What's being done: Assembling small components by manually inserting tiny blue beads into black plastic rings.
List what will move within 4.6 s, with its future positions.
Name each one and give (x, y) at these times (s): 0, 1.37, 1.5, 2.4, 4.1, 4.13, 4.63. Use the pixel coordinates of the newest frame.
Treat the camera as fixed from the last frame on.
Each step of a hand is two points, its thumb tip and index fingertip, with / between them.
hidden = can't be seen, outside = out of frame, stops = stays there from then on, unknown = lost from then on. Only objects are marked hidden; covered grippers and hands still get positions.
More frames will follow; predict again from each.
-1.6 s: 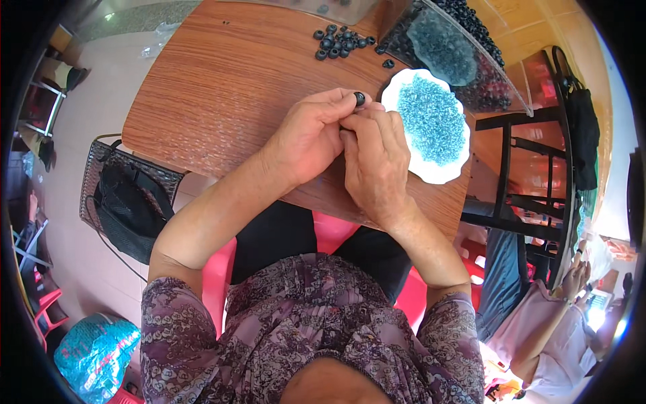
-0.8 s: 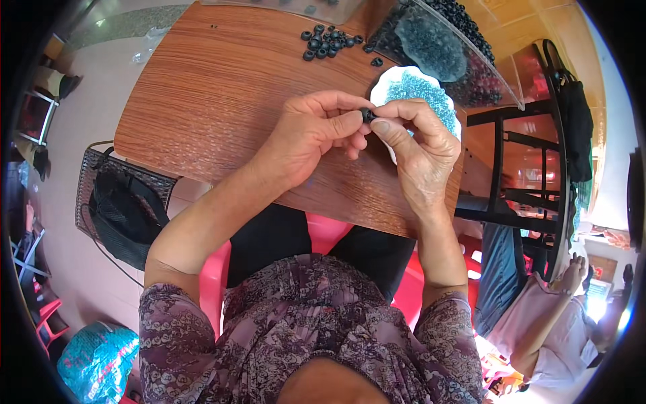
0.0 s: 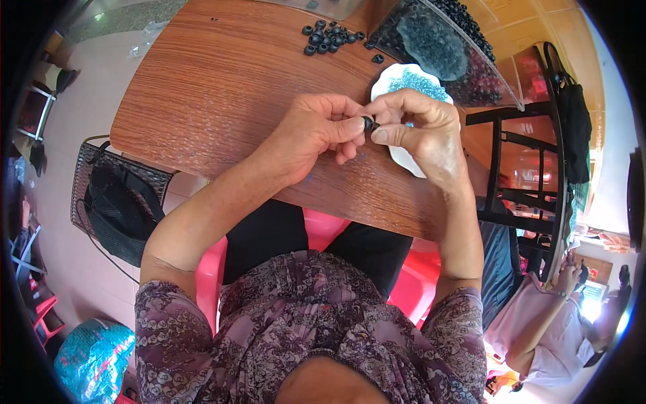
black plastic ring: (368, 124) (365, 124) (363, 118) (360, 112) (346, 75) (346, 52) hidden
left hand: (363, 120)/(367, 121) (361, 118)/(367, 121) (360, 114)/(365, 119) (350, 105)/(363, 109) (349, 91)/(357, 72) (352, 62)/(361, 43) outside
right hand: (376, 133)/(376, 116) (372, 134)/(366, 117) (370, 127)/(369, 114) (365, 121)/(349, 106) (372, 117)/(366, 120) (380, 119)/(373, 121) (421, 139)/(417, 143)

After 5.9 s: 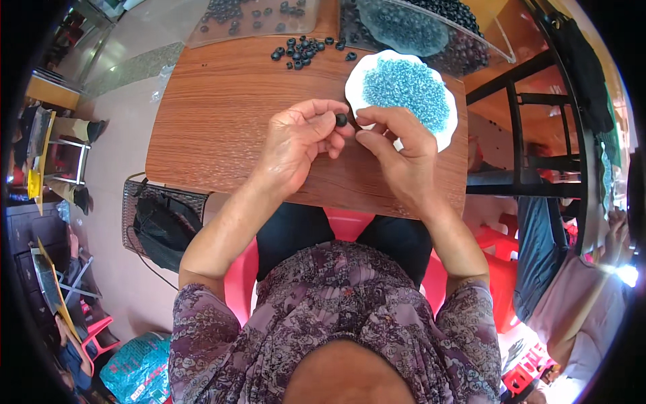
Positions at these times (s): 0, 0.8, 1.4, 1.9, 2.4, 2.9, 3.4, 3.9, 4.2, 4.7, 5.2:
black plastic ring: (341, 120) (337, 127) (336, 124) (336, 122) (336, 122) (336, 122) (335, 122) (339, 122) (376, 112) (352, 100) (329, 84)
tiny blue bead: hidden hidden hidden hidden hidden hidden (390, 122) (378, 122) (369, 123) (354, 123) hidden
left hand: (335, 113)/(346, 111) (330, 127)/(341, 118) (333, 125)/(340, 119) (334, 125)/(340, 117) (332, 124)/(340, 117) (332, 124)/(340, 117) (332, 124)/(340, 116) (340, 126)/(345, 116) (373, 120)/(375, 106) (354, 105)/(349, 90) (325, 91)/(324, 83)
right hand: (369, 133)/(366, 117) (352, 150)/(345, 129) (411, 128)/(408, 118) (391, 124)/(385, 116) (394, 123)/(389, 113) (391, 121)/(387, 116) (397, 126)/(392, 119) (387, 130)/(393, 122) (377, 134)/(383, 123) (358, 134)/(364, 112) (372, 121)/(373, 115)

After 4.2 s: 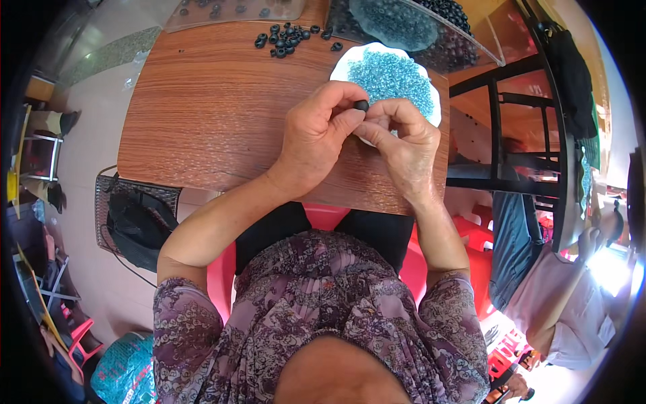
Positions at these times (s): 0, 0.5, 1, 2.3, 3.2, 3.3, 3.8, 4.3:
black plastic ring: (361, 106) (337, 92) (313, 75) (301, 100) (307, 113) (309, 110) (259, 83) (250, 81)
tiny blue bead: (353, 116) (338, 117) hidden (320, 104) hidden hidden hidden hidden
left hand: (358, 114)/(361, 100) (339, 98)/(335, 83) (308, 81)/(308, 74) (299, 101)/(304, 93) (302, 113)/(311, 106) (301, 111)/(310, 103) (249, 85)/(261, 78) (239, 84)/(253, 76)
right hand: (361, 128)/(368, 117) (341, 127)/(349, 106) (356, 115)/(357, 109) (328, 108)/(327, 99) (320, 115)/(320, 108) (317, 115)/(318, 105) (290, 52)/(282, 42) (275, 63)/(272, 56)

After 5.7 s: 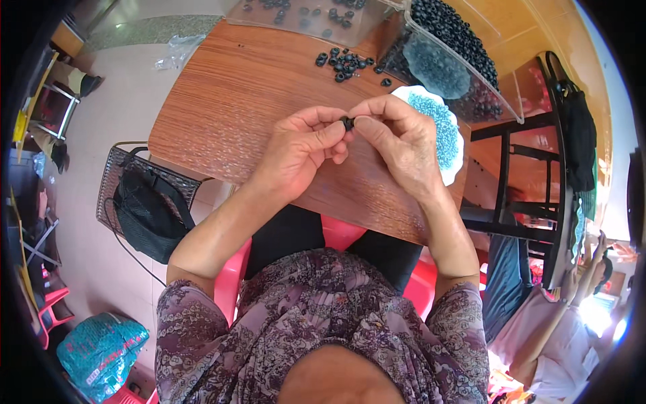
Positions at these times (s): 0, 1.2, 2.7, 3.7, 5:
black plastic ring: (346, 123) (359, 145) (354, 141) hidden hidden
left hand: (335, 121)/(343, 115) (358, 146)/(362, 141) (354, 147)/(361, 121) outside (352, 81)/(342, 74)
right hand: (361, 122)/(358, 117) (375, 141)/(368, 127) (358, 140)/(347, 134) (359, 80)/(360, 73) (388, 116)/(394, 114)

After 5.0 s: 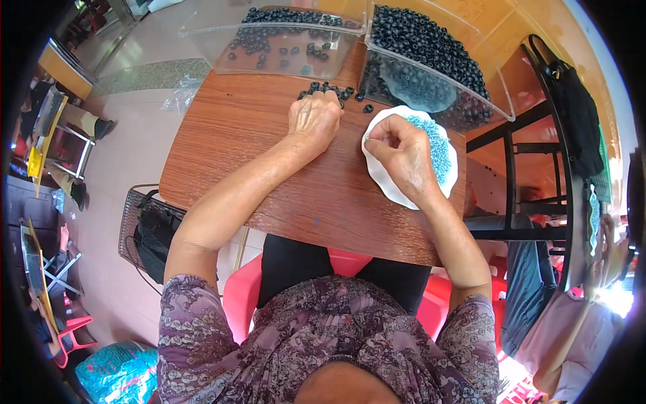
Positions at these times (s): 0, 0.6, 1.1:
black plastic ring: hidden (325, 140) (339, 160)
left hand: (338, 114)/(327, 108) (323, 135)/(324, 133) (333, 154)/(348, 149)
right hand: (371, 144)/(375, 141) (365, 160)/(366, 155) (365, 172)/(363, 164)

